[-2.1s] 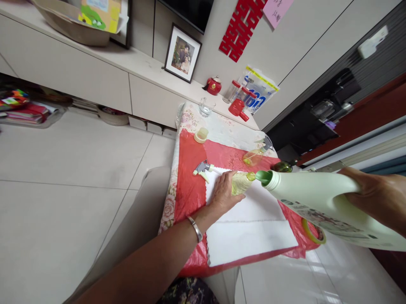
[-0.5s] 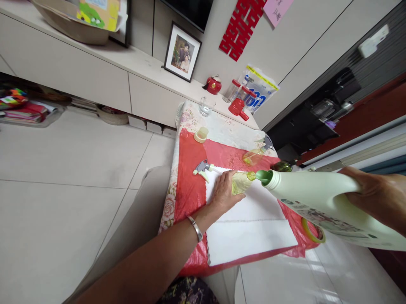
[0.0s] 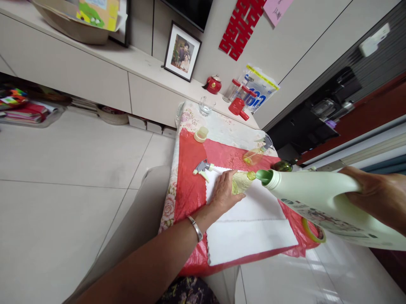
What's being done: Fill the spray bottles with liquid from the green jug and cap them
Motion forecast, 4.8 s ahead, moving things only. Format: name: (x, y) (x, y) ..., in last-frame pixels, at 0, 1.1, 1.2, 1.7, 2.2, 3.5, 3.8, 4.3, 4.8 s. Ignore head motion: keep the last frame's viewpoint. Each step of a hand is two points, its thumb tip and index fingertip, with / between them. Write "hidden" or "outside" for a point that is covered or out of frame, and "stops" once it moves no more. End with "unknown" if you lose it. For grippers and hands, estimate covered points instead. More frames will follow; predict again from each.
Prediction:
pale green detergent jug: (333, 206) (300, 179) (297, 172) (276, 172) (284, 168) stops
grey and pale green spray head: (202, 168) (202, 168) (202, 168) (202, 168) (202, 168) (299, 125) (339, 126) (343, 138) (286, 155)
left hand: (242, 196)/(238, 172) (241, 194)/(232, 168) (242, 193)/(232, 169) (239, 195)/(236, 172) (239, 194)/(234, 171) (235, 191)/(228, 169) (238, 195)/(233, 172) (237, 196)/(233, 173) (239, 193)/(237, 170)
right hand: (346, 201)/(337, 183) (314, 184)/(320, 186) (307, 180)/(312, 185) (287, 176)/(285, 177) (276, 192)/(281, 185) (277, 158)/(276, 160) (283, 157)/(281, 160) (282, 163)/(280, 165) (256, 175)/(254, 178)

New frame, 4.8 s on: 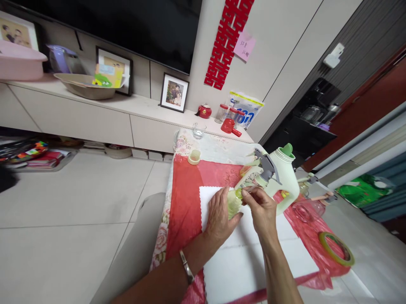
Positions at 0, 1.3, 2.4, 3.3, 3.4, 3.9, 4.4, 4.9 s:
grey and pale green spray head: (265, 167) (247, 181) (247, 183) (249, 186) stops
right hand: (244, 190)/(245, 194) (242, 191)/(248, 174) (243, 196)/(244, 188) (243, 194)/(241, 189) (243, 194)/(242, 189) (241, 199)/(245, 192) (250, 194)/(250, 189) (241, 196)/(243, 184)

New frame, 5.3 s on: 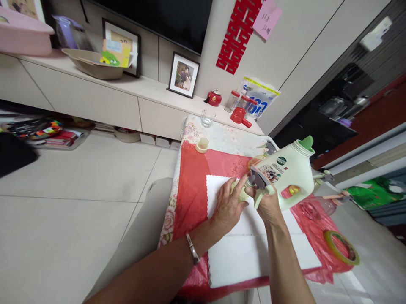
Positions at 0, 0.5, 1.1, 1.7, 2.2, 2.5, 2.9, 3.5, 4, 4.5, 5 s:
clear yellow spray bottle: (240, 189) (241, 188) (243, 190) (243, 190) (248, 196) (303, 221) (338, 232) (329, 230) stops
grey and pale green spray head: (259, 182) (255, 180) (255, 180) (255, 180) (282, 187) (378, 218) (380, 229) (376, 231) (376, 231) hidden hidden
white cloth with zigzag edge: (258, 234) (258, 234) (258, 234) (258, 234) (258, 234) (258, 234) (258, 234) (258, 234) (258, 234) (269, 228) (271, 229)
left hand: (244, 201)/(245, 177) (244, 202)/(246, 178) (243, 203)/(245, 178) (245, 202)/(240, 176) (250, 210)/(239, 177) (240, 210)/(245, 187) (235, 201)/(242, 193) (223, 185)/(227, 177) (212, 181)/(210, 175) (212, 176)/(213, 173) (214, 172)/(219, 170)
right hand: (245, 189)/(253, 168) (247, 188)/(260, 164) (249, 187)/(261, 166) (248, 188)/(255, 172) (260, 189)/(261, 186) (326, 212)/(327, 206) (360, 218)/(364, 221) (356, 248)/(363, 243) (225, 286)/(224, 263) (242, 268)/(239, 275) (268, 273)/(263, 265)

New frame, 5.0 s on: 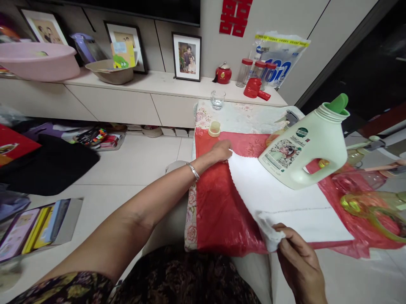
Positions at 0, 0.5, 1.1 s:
left hand: (227, 154)/(232, 152) (225, 156)/(228, 152) (223, 170)/(214, 154)
right hand: (280, 239)/(276, 233) (260, 238)/(257, 242) (234, 231)/(225, 208)

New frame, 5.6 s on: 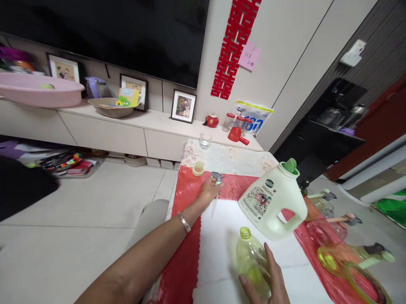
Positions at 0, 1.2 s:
left hand: (227, 184)/(222, 184) (240, 236)/(236, 203)

